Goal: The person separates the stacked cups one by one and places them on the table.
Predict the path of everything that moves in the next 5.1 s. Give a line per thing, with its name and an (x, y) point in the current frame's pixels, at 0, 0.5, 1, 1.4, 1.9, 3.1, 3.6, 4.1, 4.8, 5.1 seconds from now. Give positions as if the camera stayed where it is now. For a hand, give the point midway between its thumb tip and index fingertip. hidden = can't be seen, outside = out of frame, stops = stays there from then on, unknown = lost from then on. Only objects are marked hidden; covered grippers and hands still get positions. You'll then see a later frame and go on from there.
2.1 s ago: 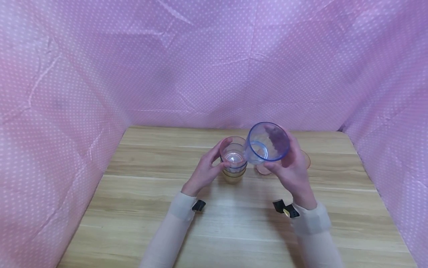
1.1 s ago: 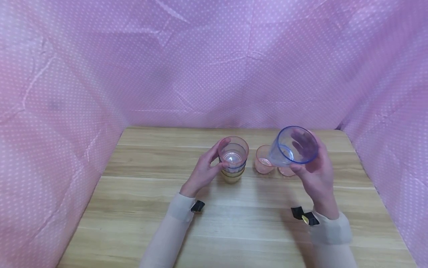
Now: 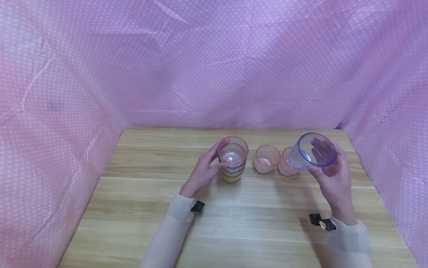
blue transparent plastic cup: (312, 152) (321, 154) (330, 156) (333, 155) (333, 155) (323, 163) stops
right hand: (316, 153) (327, 157) (338, 157) (340, 156) (339, 155) (328, 161) (327, 162) (333, 160) (336, 155) (326, 156)

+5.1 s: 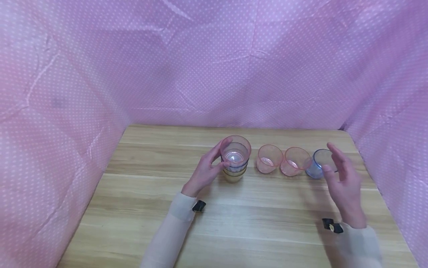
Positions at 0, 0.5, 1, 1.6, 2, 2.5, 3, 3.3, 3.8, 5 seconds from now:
right hand: (329, 157) (296, 157) (264, 158) (243, 150) (240, 151) (241, 152) (241, 150) (238, 150) stops

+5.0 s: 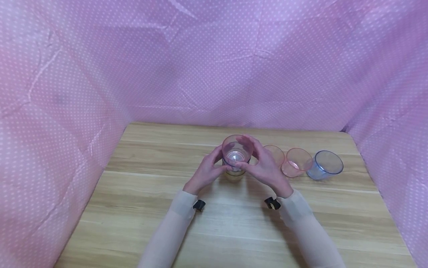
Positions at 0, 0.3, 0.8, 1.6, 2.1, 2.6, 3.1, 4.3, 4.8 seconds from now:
pink transparent plastic cup: (237, 150) (237, 150) (237, 150) (238, 150) (237, 151) (237, 150) (238, 150) (246, 147) (253, 148)
right hand: (237, 151) (237, 151) (237, 150) (239, 152) (238, 154) (239, 152) (240, 151) (249, 148) (256, 149)

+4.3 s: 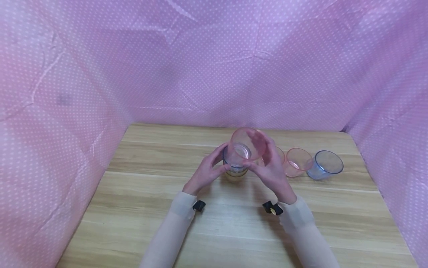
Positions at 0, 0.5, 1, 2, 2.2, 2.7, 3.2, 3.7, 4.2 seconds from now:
pink transparent plastic cup: (246, 147) (253, 148) (265, 153) (292, 160) (296, 162) (306, 165) (316, 170) (324, 175) (333, 179)
right hand: (249, 148) (256, 149) (267, 154) (295, 163) (299, 165) (310, 168) (320, 174) (330, 180) (339, 183)

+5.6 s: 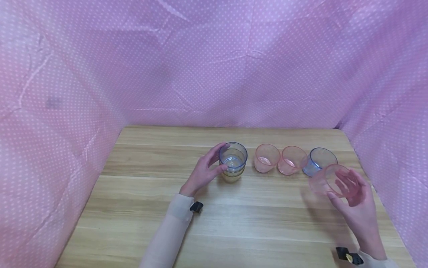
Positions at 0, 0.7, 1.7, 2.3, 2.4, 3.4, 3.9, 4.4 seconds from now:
right hand: (342, 185) (341, 188) (336, 188) (336, 186) (336, 186) (350, 175) (314, 169) (275, 164)

